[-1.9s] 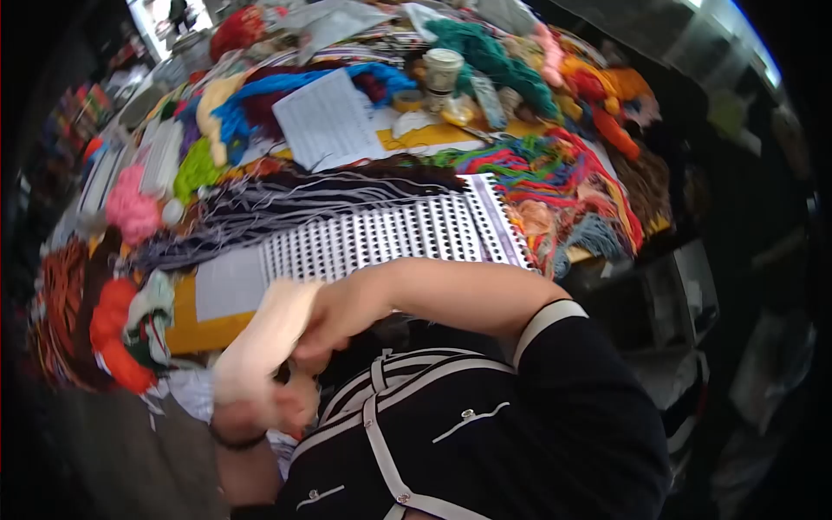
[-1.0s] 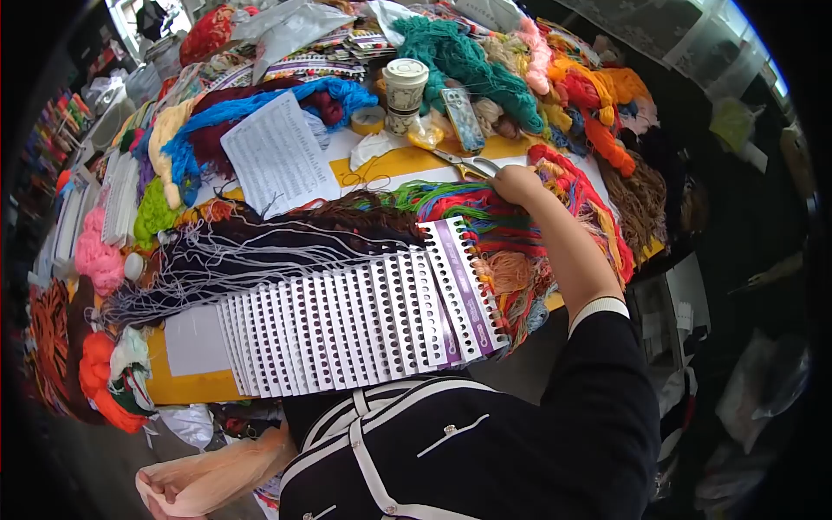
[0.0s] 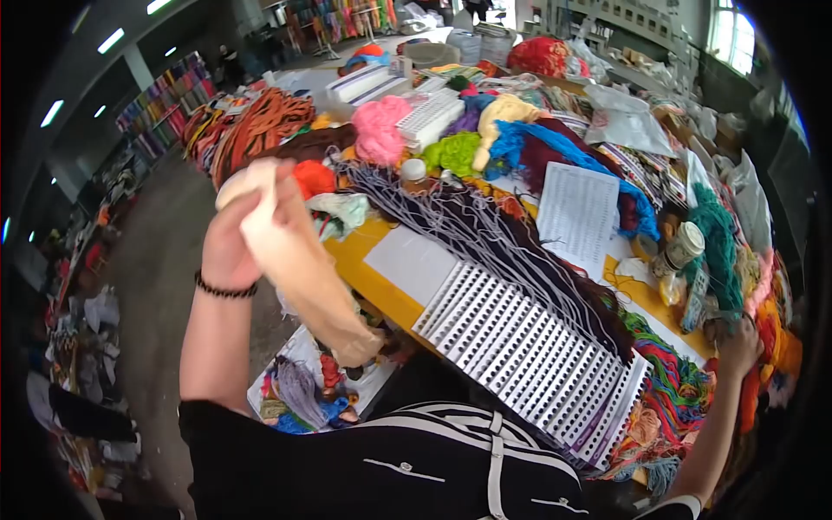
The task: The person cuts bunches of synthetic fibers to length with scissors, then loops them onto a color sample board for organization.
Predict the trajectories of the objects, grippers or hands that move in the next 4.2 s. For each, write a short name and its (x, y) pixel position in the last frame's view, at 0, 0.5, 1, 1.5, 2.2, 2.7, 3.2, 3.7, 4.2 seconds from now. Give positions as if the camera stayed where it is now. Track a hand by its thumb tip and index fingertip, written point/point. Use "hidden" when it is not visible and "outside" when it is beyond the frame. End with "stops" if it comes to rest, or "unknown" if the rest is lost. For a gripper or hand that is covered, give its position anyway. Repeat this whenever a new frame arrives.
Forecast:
peach fiber skein: (302, 266) (422, 152) (460, 318) (462, 320) (469, 319) (464, 318) (466, 320) (461, 319) (457, 317)
gold-handled scissors: (723, 328) (717, 356) (642, 372) (543, 386) (538, 380) (533, 374) stops
left hand: (255, 190)/(285, 167) outside (352, 282)/(364, 269) (374, 297)/(380, 295) (385, 302)/(392, 303) stops
right hand: (731, 335)/(739, 323) (700, 384)/(699, 379) (608, 407)/(623, 394) (522, 415)/(541, 409) (512, 408)/(528, 403) (513, 403)/(528, 403) (509, 399)/(523, 398) (510, 405)/(516, 392) (515, 400)/(518, 389)

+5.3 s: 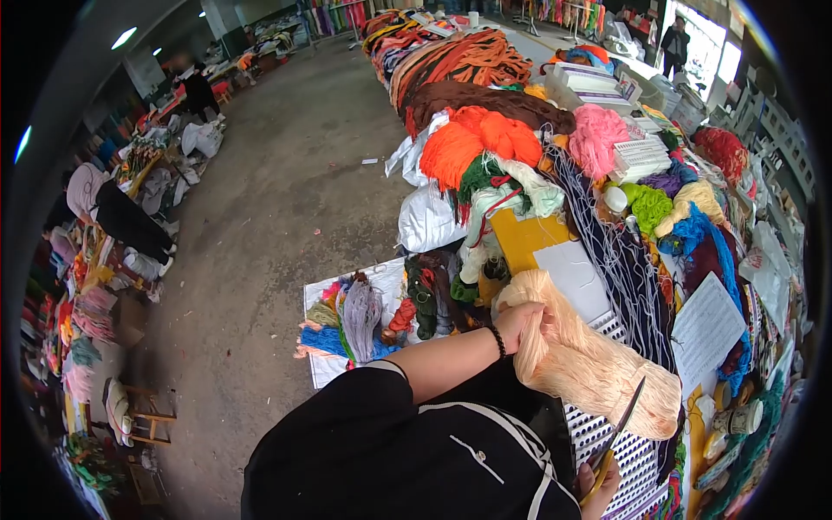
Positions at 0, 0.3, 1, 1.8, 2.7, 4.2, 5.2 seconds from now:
gold-handled scissors: (610, 446) (608, 447) (609, 448) (607, 446) (654, 364) (706, 379) (642, 427)
right hand: (591, 461)/(593, 472) (589, 461)/(592, 471) (584, 467)/(593, 455) (581, 466)/(593, 450) (625, 406)/(631, 408) (675, 411)/(686, 391) (642, 435)/(621, 454)

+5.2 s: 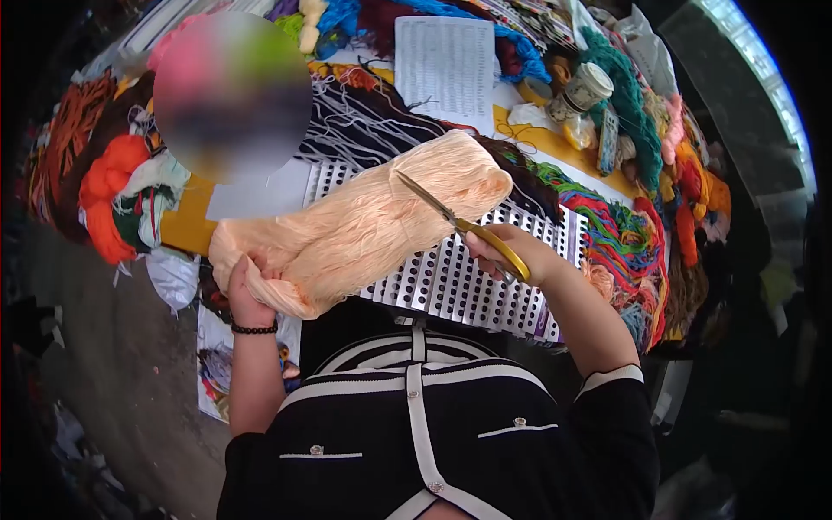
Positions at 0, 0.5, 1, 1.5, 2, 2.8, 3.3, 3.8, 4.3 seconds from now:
peach fiber skein: (361, 227) (355, 233) (356, 229) (351, 235) (361, 228) (202, 270) (125, 410) (192, 362) (206, 405)
gold-handled scissors: (460, 224) (449, 224) (455, 227) (475, 219) (482, 266) (407, 258) (300, 326) (260, 398) (239, 383)
left hand: (240, 258)/(251, 254) (249, 262)/(260, 258) (250, 259)/(259, 254) (246, 260)/(261, 258) (240, 258)/(250, 254) (48, 307)/(63, 260) (86, 363)/(107, 348) (139, 373)/(152, 368) (194, 396)/(200, 401)
right hand: (466, 237)/(474, 262) (461, 239)/(467, 260) (465, 255)/(464, 258) (495, 264)/(470, 250) (493, 287)/(497, 296) (397, 327)/(410, 304) (315, 373)/(326, 354) (273, 417)/(292, 414) (254, 415)/(255, 394)

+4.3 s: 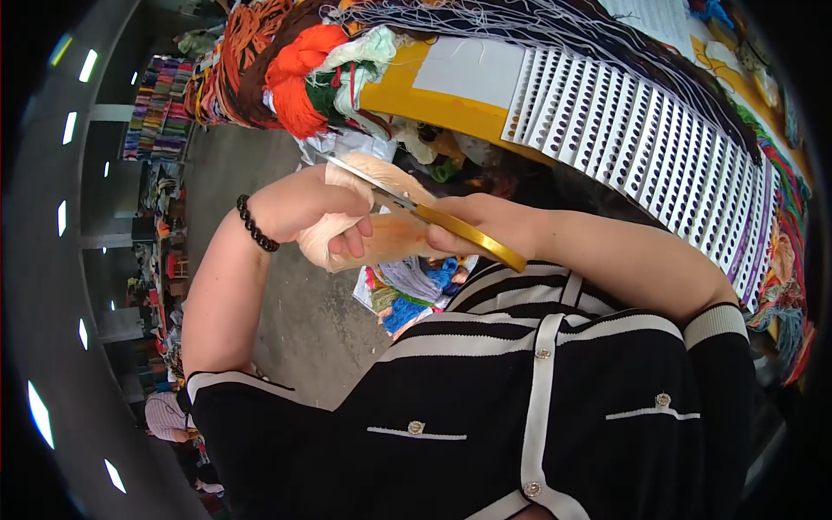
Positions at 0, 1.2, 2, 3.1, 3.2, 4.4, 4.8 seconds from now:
peach fiber skein: (370, 221) (396, 238) (407, 211) (332, 85) (324, 73) (463, 225) (459, 178)
gold-handled scissors: (419, 209) (430, 225) (662, 150) hidden hidden hidden hidden
left hand: (361, 206)/(366, 218) (388, 244)/(402, 249) (331, 153)/(351, 152) unknown
right hand: (423, 241)/(430, 236) (437, 256)/(450, 253) (654, 201)/(662, 217) unknown

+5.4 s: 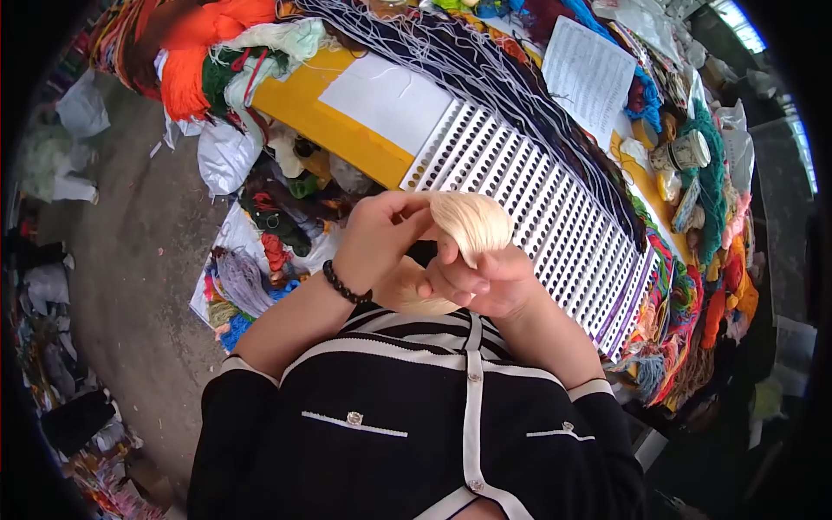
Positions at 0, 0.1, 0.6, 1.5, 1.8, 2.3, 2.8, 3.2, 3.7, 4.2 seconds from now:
peach fiber skein: (452, 240) (450, 240) (441, 230) (466, 226) (448, 204) (336, 174) (283, 140) (249, 153) (412, 255) (295, 233)
left hand: (424, 209)/(429, 208) (395, 197)/(402, 194) (357, 274)/(360, 277) (299, 221)/(290, 199) (425, 253)/(442, 219) (160, 132)/(275, 6) (72, 110)/outside unknown
right hand: (497, 254)/(455, 251) (512, 250)/(476, 247) (583, 213)/(555, 204) (564, 228)/(492, 210) (505, 143)/(418, 143) (513, 223)/(503, 214) (535, 162)/(536, 159) (511, 183)/(508, 175) (411, 332)/(395, 272) (476, 268)/(465, 236)

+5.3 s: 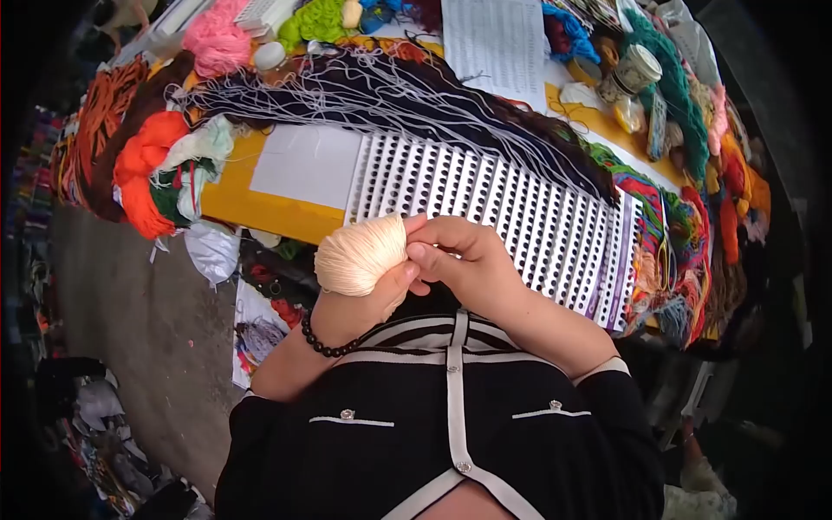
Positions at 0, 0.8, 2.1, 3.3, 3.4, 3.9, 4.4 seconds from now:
peach fiber skein: (361, 255) (373, 285) (373, 279) (373, 282) (372, 282) (379, 281) (371, 282)
left hand: (416, 266)/(422, 220) (422, 294)/(428, 251) (410, 284)/(420, 250) (409, 286)/(421, 250) (410, 286)/(422, 251) (416, 288)/(425, 243) (405, 284)/(416, 246)
right hand: (417, 251)/(411, 256) (432, 280)/(416, 280) (428, 272)/(417, 273) (432, 274)/(416, 270) (434, 273)/(417, 269) (425, 270)/(418, 279) (426, 274)/(412, 279)

